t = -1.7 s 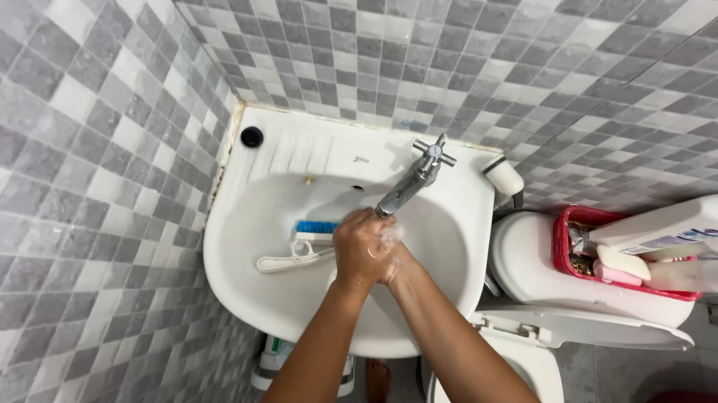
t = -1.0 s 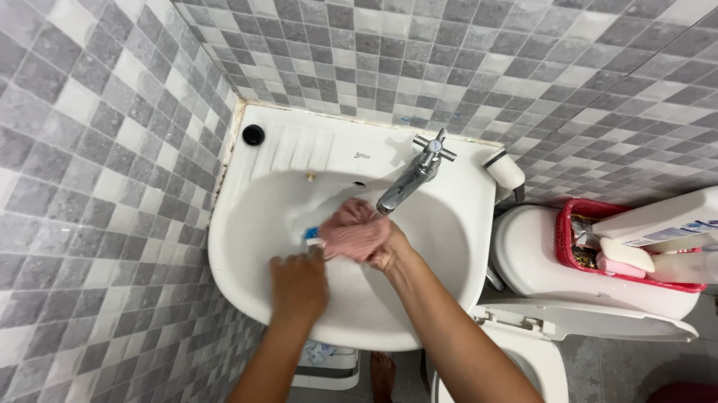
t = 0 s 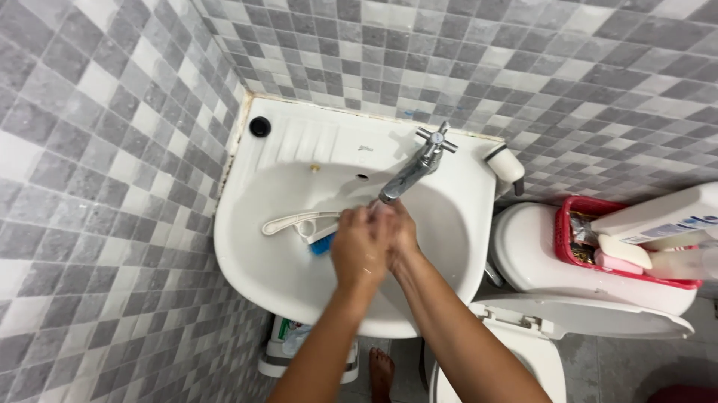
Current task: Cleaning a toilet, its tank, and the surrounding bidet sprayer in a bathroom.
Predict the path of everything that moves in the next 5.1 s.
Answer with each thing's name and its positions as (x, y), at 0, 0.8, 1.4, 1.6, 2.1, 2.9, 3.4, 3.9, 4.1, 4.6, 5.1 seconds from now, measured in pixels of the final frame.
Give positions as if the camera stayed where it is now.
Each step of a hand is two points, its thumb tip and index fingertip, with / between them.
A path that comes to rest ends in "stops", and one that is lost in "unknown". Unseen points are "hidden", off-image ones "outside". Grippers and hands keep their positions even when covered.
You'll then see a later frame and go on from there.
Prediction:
pink cloth: (383, 222) (365, 232) (361, 232) (369, 230) (361, 239) (389, 204) (401, 186) (395, 179) (395, 177) (375, 225) (313, 233)
chrome cross-shaped faucet handle: (436, 139) (436, 139) (436, 139) (436, 139) (436, 139) (461, 134) (456, 134) (440, 121) (443, 125) (425, 121) (425, 121)
left hand: (385, 212)/(372, 214) (339, 185)/(342, 203) (315, 183)/(326, 203) (369, 212)/(359, 216) (325, 185)/(333, 206) (417, 193)/(408, 181) (423, 170)/(421, 196) (407, 162)/(404, 186) (407, 163)/(401, 181) (376, 222)/(373, 220) (337, 323)/(329, 325)
right hand: (392, 205)/(380, 209) (371, 207)/(365, 209) (376, 207)/(367, 209) (371, 205)/(355, 210) (370, 211)/(352, 215) (455, 155)/(443, 146) (439, 141)/(450, 138) (425, 125)/(443, 122) (432, 145)/(440, 114) (382, 270)/(392, 221) (410, 325)/(404, 312)

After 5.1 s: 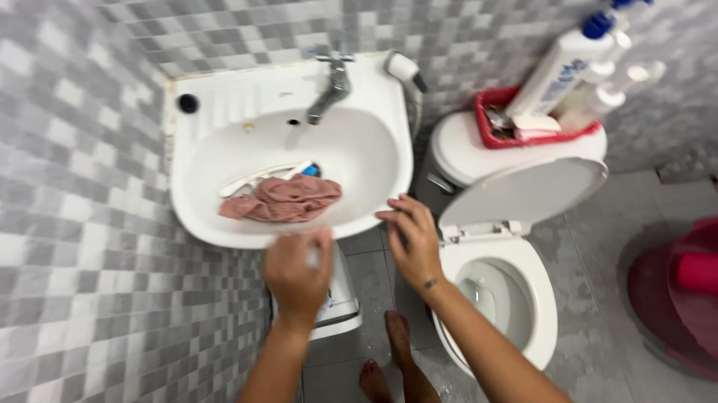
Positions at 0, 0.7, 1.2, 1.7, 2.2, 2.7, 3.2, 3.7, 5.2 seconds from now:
translucent white cleaner bottle: hidden (372, 204) (379, 213) (385, 231) (415, 266) (412, 260) (418, 250) (534, 269) (599, 366)
white bottle cap: hidden hidden hidden hidden (394, 261) (397, 257) (417, 240) (534, 235) (639, 329)
left hand: (325, 234)/(319, 239) (347, 233)/(343, 229) (359, 202)/(351, 185) (369, 236)/(359, 226) (404, 262)/(394, 259) (401, 279)/(397, 276) (415, 272)/(410, 263) (487, 282)/(481, 277) (509, 330)/(506, 304)
right hand: (389, 226)/(380, 215) (391, 245)/(385, 234) (382, 246)/(377, 237) (382, 259)/(382, 243) (384, 275)/(404, 260) (399, 269)/(406, 249) (398, 241)/(410, 235) (501, 238)/(508, 231) (618, 336)/(627, 317)

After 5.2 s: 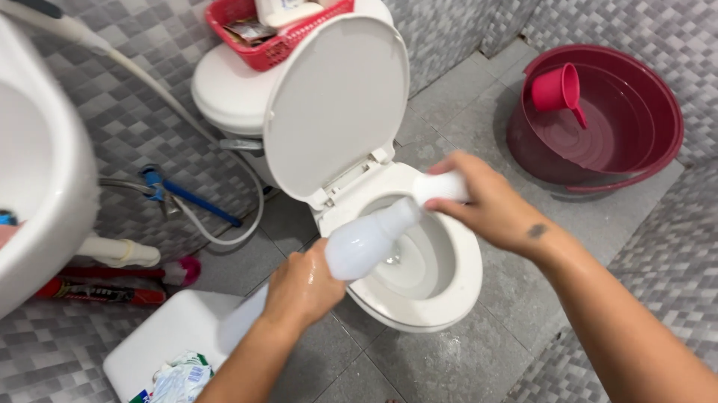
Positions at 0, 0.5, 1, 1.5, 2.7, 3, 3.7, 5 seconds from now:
translucent white cleaner bottle: (314, 272) (283, 267) (258, 245) (268, 248) (278, 277) (268, 281) (287, 275) (246, 275)
white bottle cap: (441, 188) (438, 241) (421, 232) (427, 228) (398, 281) (377, 251) (384, 258) (273, 243)
left hand: (340, 275)/(331, 247) (315, 267)/(320, 243) (307, 247)/(308, 227) (313, 250)/(313, 227) (300, 263)/(301, 247) (292, 278)/(286, 264) (294, 273)/(294, 255) (266, 271)/(264, 256)
right hand: (424, 210)/(429, 184) (427, 264)/(415, 228) (412, 261)/(409, 223) (412, 254)/(414, 219) (398, 297)/(394, 271) (372, 268)/(384, 246) (395, 275)/(386, 252) (317, 242)/(292, 229)

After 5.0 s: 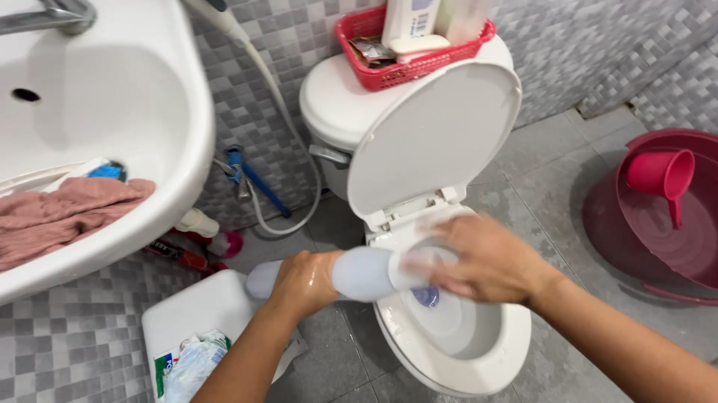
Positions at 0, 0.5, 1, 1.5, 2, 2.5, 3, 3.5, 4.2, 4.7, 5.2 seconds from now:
pink cloth: (65, 215) (65, 215) (65, 215) (65, 215) (65, 215) (65, 215) (65, 215) (65, 215) (112, 186) (129, 132) (430, 235)
translucent white cleaner bottle: (331, 275) (303, 235) (281, 249) (258, 247) (256, 232) stops
white bottle cap: (411, 269) (333, 202) (258, 222) (235, 234) (238, 214) stops
white toilet lid: (435, 140) (435, 140) (435, 140) (435, 140) (442, 118) (470, 170) (471, 277) (447, 270) stops
left hand: (350, 278)/(351, 263) (296, 244)/(284, 228) (297, 250)/(276, 256) (277, 255)/(262, 262) (347, 136)/(344, 115) (409, 191)/(420, 167) (399, 245)/(399, 242) (366, 203)/(368, 200) (54, 188)/(44, 161) (9, 53)/(44, 86) (408, 222)/(409, 187)
right hand: (429, 274)/(410, 253) (363, 205)/(368, 214) (330, 249)/(323, 244) (352, 254)/(346, 250) (439, 164)/(443, 135) (522, 138)/(540, 124) (532, 358)/(558, 340) (502, 357)/(509, 333) (110, 122)/(132, 130) (113, 127)/(120, 49) (492, 218)/(491, 213)

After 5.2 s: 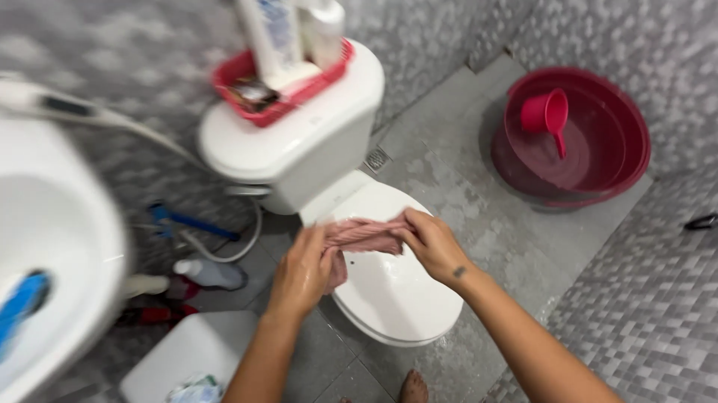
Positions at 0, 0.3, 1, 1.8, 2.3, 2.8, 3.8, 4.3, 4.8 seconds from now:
pink cloth: (359, 238) (404, 251) (389, 208) (345, 221) (382, 270) (238, 166) (221, 126) (243, 113) (247, 103)
red plastic basket of toiletries: (283, 84) (283, 84) (283, 84) (283, 84) (283, 84) (283, 84) (328, 89) (359, 104) (384, 177)
white bottle with blue pump: (270, 34) (270, 34) (270, 34) (270, 34) (270, 34) (270, 34) (301, 32) (319, 68) (381, 165)
left hand: (332, 250)/(324, 222) (380, 257)/(382, 259) (397, 210)/(396, 193) (353, 224)/(341, 208) (397, 277)/(393, 275) (260, 173)/(248, 162) (243, 103)/(220, 75) (263, 84)/(242, 57) (267, 79)/(253, 49)
right hand: (394, 225)/(393, 220) (438, 245)/(437, 250) (400, 214)/(402, 193) (350, 224)/(348, 205) (403, 261)/(406, 257) (295, 124)/(306, 120) (363, 75)/(363, 73) (394, 94)/(393, 89) (416, 177)/(411, 170)

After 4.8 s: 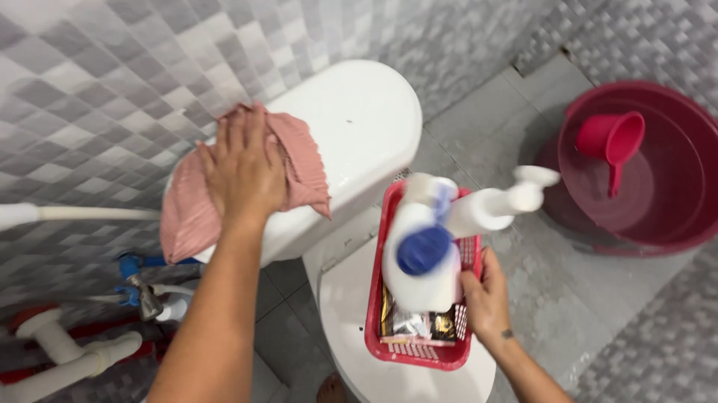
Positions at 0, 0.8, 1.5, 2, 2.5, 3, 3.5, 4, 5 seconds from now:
pink cloth: (245, 179) (261, 175) (263, 174) (259, 173) (263, 165) (361, 121) (349, 120) (248, 165) (284, 175)
red plastic basket of toiletries: (424, 278) (417, 327) (408, 311) stops
white bottle with blue pump: (421, 257) (380, 324) (383, 322) (407, 319) (418, 292) stops
left hand: (274, 143)/(257, 103) (291, 134)/(278, 100) (292, 136)/(278, 101) (293, 135)/(280, 99) (280, 123)/(256, 94) (400, 115)/(388, 70) (376, 137)/(347, 111) (211, 189)/(178, 178) (293, 213)/(273, 185)
right hand: (466, 271)/(461, 261) (444, 325)/(447, 329) (369, 327)/(398, 296) (378, 331)/(390, 322) (449, 190)/(445, 154) (397, 84)/(391, 60) (377, 125)/(371, 78) (221, 166)/(202, 135) (288, 198)/(259, 160)

